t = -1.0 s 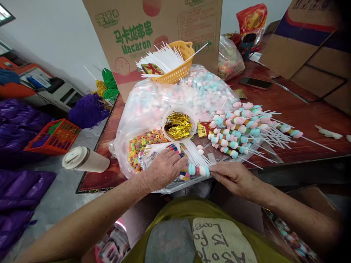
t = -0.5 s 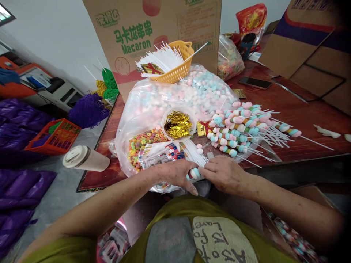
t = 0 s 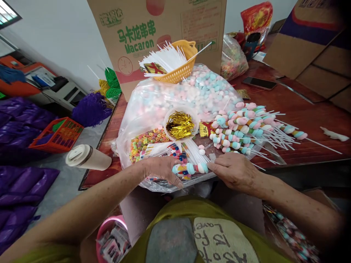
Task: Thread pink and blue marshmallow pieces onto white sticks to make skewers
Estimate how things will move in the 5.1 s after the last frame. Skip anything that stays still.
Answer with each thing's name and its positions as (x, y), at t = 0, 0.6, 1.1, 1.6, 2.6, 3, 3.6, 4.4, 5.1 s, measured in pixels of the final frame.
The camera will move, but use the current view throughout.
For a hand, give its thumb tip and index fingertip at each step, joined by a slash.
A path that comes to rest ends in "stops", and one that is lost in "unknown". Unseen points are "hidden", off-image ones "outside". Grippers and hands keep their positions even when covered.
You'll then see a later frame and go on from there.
pink and blue marshmallow skewer: (191, 169) (192, 166) (193, 167) (195, 175) (189, 173) (190, 174) (184, 161) (182, 172) (176, 183)
clear printed candy wrapper: (182, 172) (185, 170) (188, 168) (189, 176) (179, 176) (172, 187) (181, 168) (178, 173) (166, 190)
left hand: (185, 189)/(185, 177) (191, 179)/(184, 167) (191, 178)/(186, 168) (201, 196)/(196, 184) (184, 192)/(186, 182) (197, 191)/(193, 180) (181, 178)/(182, 151) (183, 185)/(182, 171) (172, 191)/(180, 182)
right hand: (216, 168)/(212, 171) (216, 168)/(210, 166) (215, 165)/(213, 169) (213, 174)/(209, 176) (212, 172)/(208, 174) (204, 169)/(205, 172) (207, 162)/(216, 170) (206, 169)/(211, 176) (207, 167)/(202, 169)

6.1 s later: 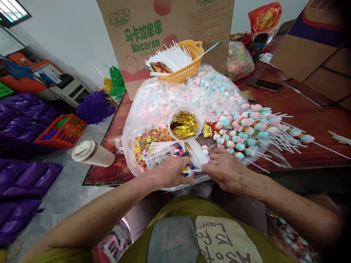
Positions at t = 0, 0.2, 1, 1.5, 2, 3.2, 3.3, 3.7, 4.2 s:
pink and blue marshmallow skewer: (186, 171) (187, 173) (183, 172) (179, 167) (180, 171) (180, 170) (179, 170) (185, 168) (183, 168)
clear printed candy wrapper: (185, 172) (186, 174) (182, 173) (177, 168) (178, 172) (178, 171) (177, 171) (183, 169) (182, 169)
left hand: (194, 185)/(191, 168) (194, 185)/(196, 163) (191, 193)/(189, 183) (176, 175)/(183, 167) (189, 183)/(191, 174) (185, 179)/(190, 171) (188, 178)/(190, 173) (188, 164)/(189, 166) (180, 165)/(183, 169)
right hand: (207, 171)/(208, 175) (202, 167)/(203, 172) (200, 168)/(205, 174) (207, 163)/(216, 171) (201, 166)/(205, 172) (203, 162)/(198, 163) (198, 164)/(193, 165) (199, 163)/(194, 163) (195, 166)/(189, 167)

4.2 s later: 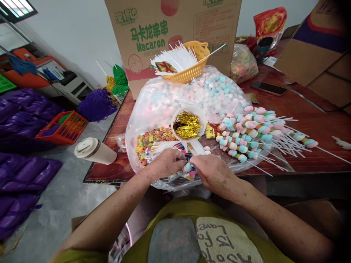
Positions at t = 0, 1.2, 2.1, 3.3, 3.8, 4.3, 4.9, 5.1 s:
pink and blue marshmallow skewer: (186, 168) (176, 165) (177, 157) (176, 163) (176, 163) (181, 158) stops
clear printed candy wrapper: (185, 169) (175, 166) (176, 158) (175, 165) (174, 165) (180, 159) stops
left hand: (183, 165)/(186, 169) (175, 171)/(178, 155) (176, 164)/(176, 156) (187, 173)/(185, 165) (186, 174)/(188, 168) (186, 166)/(186, 158) (192, 163)/(187, 160) (191, 168)/(188, 156)
right hand: (198, 167)/(192, 167) (186, 160)/(180, 146) (180, 159)/(185, 161) (186, 161)/(184, 163) (190, 159)/(193, 161) (201, 137)/(198, 130) (192, 149)/(194, 153) (193, 147)/(200, 157)

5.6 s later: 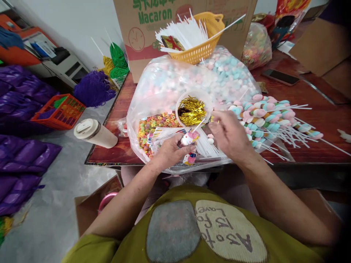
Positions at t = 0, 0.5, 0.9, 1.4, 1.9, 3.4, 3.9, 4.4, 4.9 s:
pink and blue marshmallow skewer: (185, 140) (185, 142) (188, 146) (191, 148) (186, 162) (164, 154) (165, 155) (180, 155) (180, 162)
clear printed candy wrapper: (184, 142) (184, 143) (188, 148) (190, 149) (184, 164) (164, 157) (164, 158) (179, 158) (179, 165)
left hand: (196, 148)/(193, 142) (195, 146)/(192, 136) (194, 142)/(197, 148) (193, 138)/(193, 146) (195, 153)/(194, 157) (169, 141)/(169, 144) (171, 144)/(171, 147) (188, 142)/(187, 144) (185, 149)/(186, 153)
right hand: (209, 126)/(205, 128) (222, 125)/(221, 125) (199, 135)/(197, 136) (194, 143)/(197, 146) (193, 147)/(195, 153) (198, 123)/(197, 124) (202, 118)/(199, 117) (189, 144)/(192, 147) (182, 147)/(189, 150)

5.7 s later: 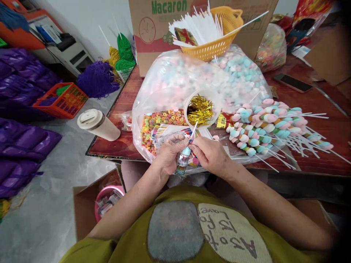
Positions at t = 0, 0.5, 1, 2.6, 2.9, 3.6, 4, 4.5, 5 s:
pink and blue marshmallow skewer: (184, 156) (160, 137) (176, 137) hidden hidden hidden hidden hidden hidden
clear printed candy wrapper: (183, 159) (157, 135) (176, 134) hidden hidden hidden hidden hidden hidden
gold twist tie: (190, 142) (179, 148) (176, 160) hidden hidden hidden hidden hidden hidden
clear printed candy wrapper: hidden hidden hidden hidden hidden hidden hidden (185, 146) (190, 142)
left hand: (192, 141)/(185, 140) (120, 120)/(144, 115) (153, 122)/(181, 137) unknown
right hand: (192, 146)/(194, 153) (176, 161)/(176, 168) (182, 153)/(189, 159) outside outside unknown

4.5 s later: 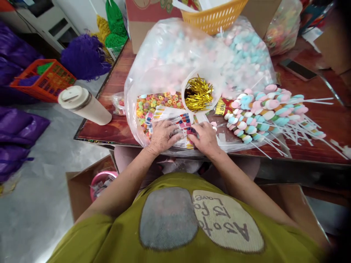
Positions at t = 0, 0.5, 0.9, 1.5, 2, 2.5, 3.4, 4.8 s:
clear printed candy wrapper: (180, 132) (185, 126) (192, 126) (204, 128) (198, 122) (198, 125) (205, 124) (200, 113)
pink and blue marshmallow skewer: hidden hidden hidden hidden (252, 126) (246, 117) (256, 97) (237, 119)
left hand: (180, 134)/(177, 130) (185, 122)/(186, 121) (193, 124)/(191, 127) (205, 129)/(196, 133) (196, 121)/(193, 129) (193, 125)/(190, 129) (202, 127)/(196, 136) (197, 111)/(196, 118)
right hand: (187, 135)/(189, 128) (194, 120)/(195, 123) (199, 123)/(199, 124) (220, 120)/(221, 134) (264, 130)/(263, 132) (284, 131)/(278, 126) (246, 121)/(239, 129) (266, 126)/(252, 120)

